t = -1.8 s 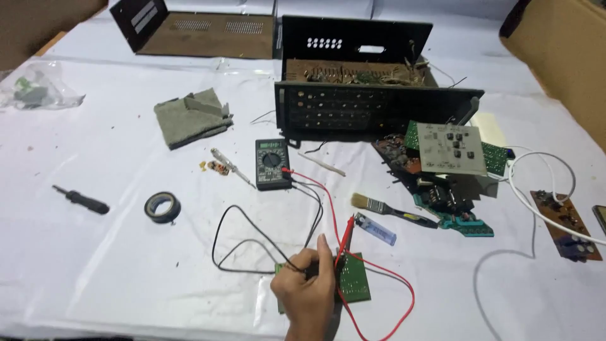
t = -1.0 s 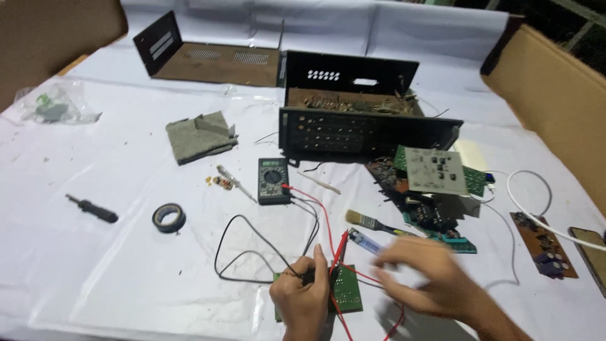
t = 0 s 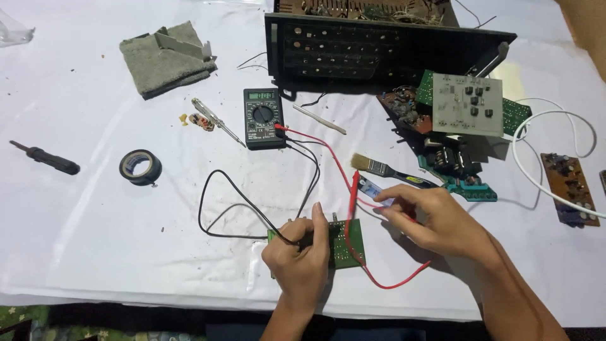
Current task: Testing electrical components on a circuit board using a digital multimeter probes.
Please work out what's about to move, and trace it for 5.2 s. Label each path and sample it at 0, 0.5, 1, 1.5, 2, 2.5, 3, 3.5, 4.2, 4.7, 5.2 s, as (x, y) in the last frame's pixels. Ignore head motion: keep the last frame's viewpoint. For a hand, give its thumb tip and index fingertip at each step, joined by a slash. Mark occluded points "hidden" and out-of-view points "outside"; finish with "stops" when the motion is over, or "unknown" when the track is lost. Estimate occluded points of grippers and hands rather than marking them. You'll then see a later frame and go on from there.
red multimeter probe: (353, 194) (359, 203) (394, 221) (383, 224) (387, 227) (388, 229) (384, 229) (384, 233) (386, 232) (383, 232) (380, 229)
right hand: (384, 215)/(374, 205) (362, 207)/(353, 197) (384, 218)/(373, 219) (376, 221)/(367, 220) (379, 226)/(369, 224) (377, 230)/(368, 226) (376, 230)/(367, 227) (376, 230)/(366, 228) (375, 232)/(366, 231) (373, 232)/(363, 229) (370, 228)/(363, 227)

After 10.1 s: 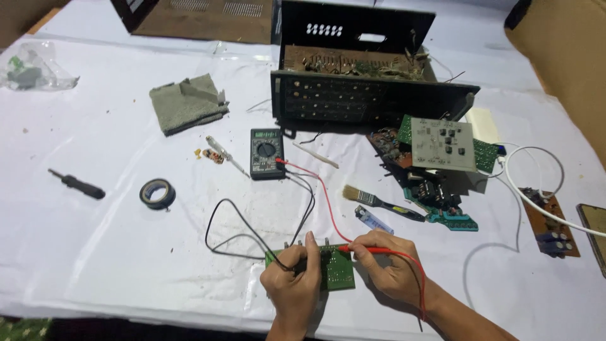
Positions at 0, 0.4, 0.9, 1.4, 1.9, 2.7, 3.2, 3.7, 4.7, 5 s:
red multimeter probe: (368, 249) (368, 250) (366, 250) (366, 247) (366, 245) (371, 240) (352, 253) (307, 261) stops
black multimeter probe: (301, 265) (302, 265) (299, 266) (300, 265) (299, 265) (266, 270) (247, 281) (237, 283) stops
left hand: (311, 237)/(310, 268) (311, 237)/(310, 265) (309, 237)/(307, 269) (309, 235)/(308, 266) (309, 236)/(310, 263) (270, 245)/(278, 272) (251, 251)/(263, 277) (236, 255)/(250, 283) (234, 253)/(248, 279) (231, 260)/(246, 285)
right hand: (358, 248)/(351, 248) (358, 247)/(350, 247) (359, 247)/(351, 248) (355, 242)/(348, 247) (357, 241)/(349, 246) (365, 236)/(356, 243) (347, 248)/(339, 247) (300, 264)/(295, 260) (296, 264)/(289, 262) (296, 264)/(288, 261)

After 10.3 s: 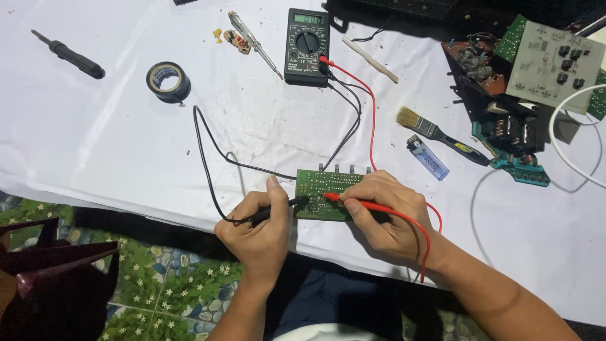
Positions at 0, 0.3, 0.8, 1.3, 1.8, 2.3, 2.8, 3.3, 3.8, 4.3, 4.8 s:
red multimeter probe: (362, 204) (363, 204) (360, 206) (361, 204) (361, 198) (374, 184) (348, 184) (345, 189) (353, 184) (393, 177) (387, 190)
black multimeter probe: (271, 211) (272, 210) (269, 210) (269, 210) (269, 203) (265, 204) (264, 203) (264, 203) (267, 204) (270, 203) (283, 202)
left hand: (264, 182)/(274, 218) (273, 178)/(280, 218) (263, 186)/(263, 223) (269, 180)/(271, 221) (272, 172)/(285, 201) (270, 173)/(283, 198) (268, 171)/(281, 196) (267, 172)/(280, 197) (269, 173)/(283, 199) (274, 172)/(286, 198) (291, 168)/(300, 197)
right hand: (350, 201)/(344, 201) (350, 200)/(345, 201) (346, 203)/(342, 202) (347, 202)/(342, 202) (347, 194)/(337, 193) (360, 184)/(346, 175) (331, 213)/(333, 187) (329, 214)/(329, 190) (328, 214)/(333, 177) (377, 176)/(368, 165) (375, 187)/(370, 182)

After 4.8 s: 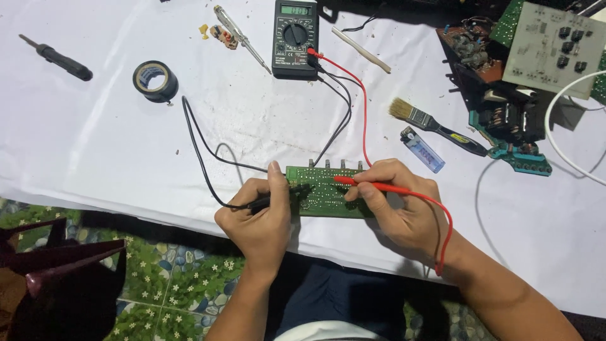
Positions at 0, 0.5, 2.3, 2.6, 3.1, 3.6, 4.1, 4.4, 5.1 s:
red multimeter probe: (375, 186) (367, 187) (345, 197) (346, 197) (347, 196) (355, 194) stops
right hand: (362, 183)/(357, 178) (354, 188)/(346, 182) (333, 196)/(326, 191) (333, 195)/(326, 190) (333, 195)/(325, 190) (339, 192)/(331, 187) stops

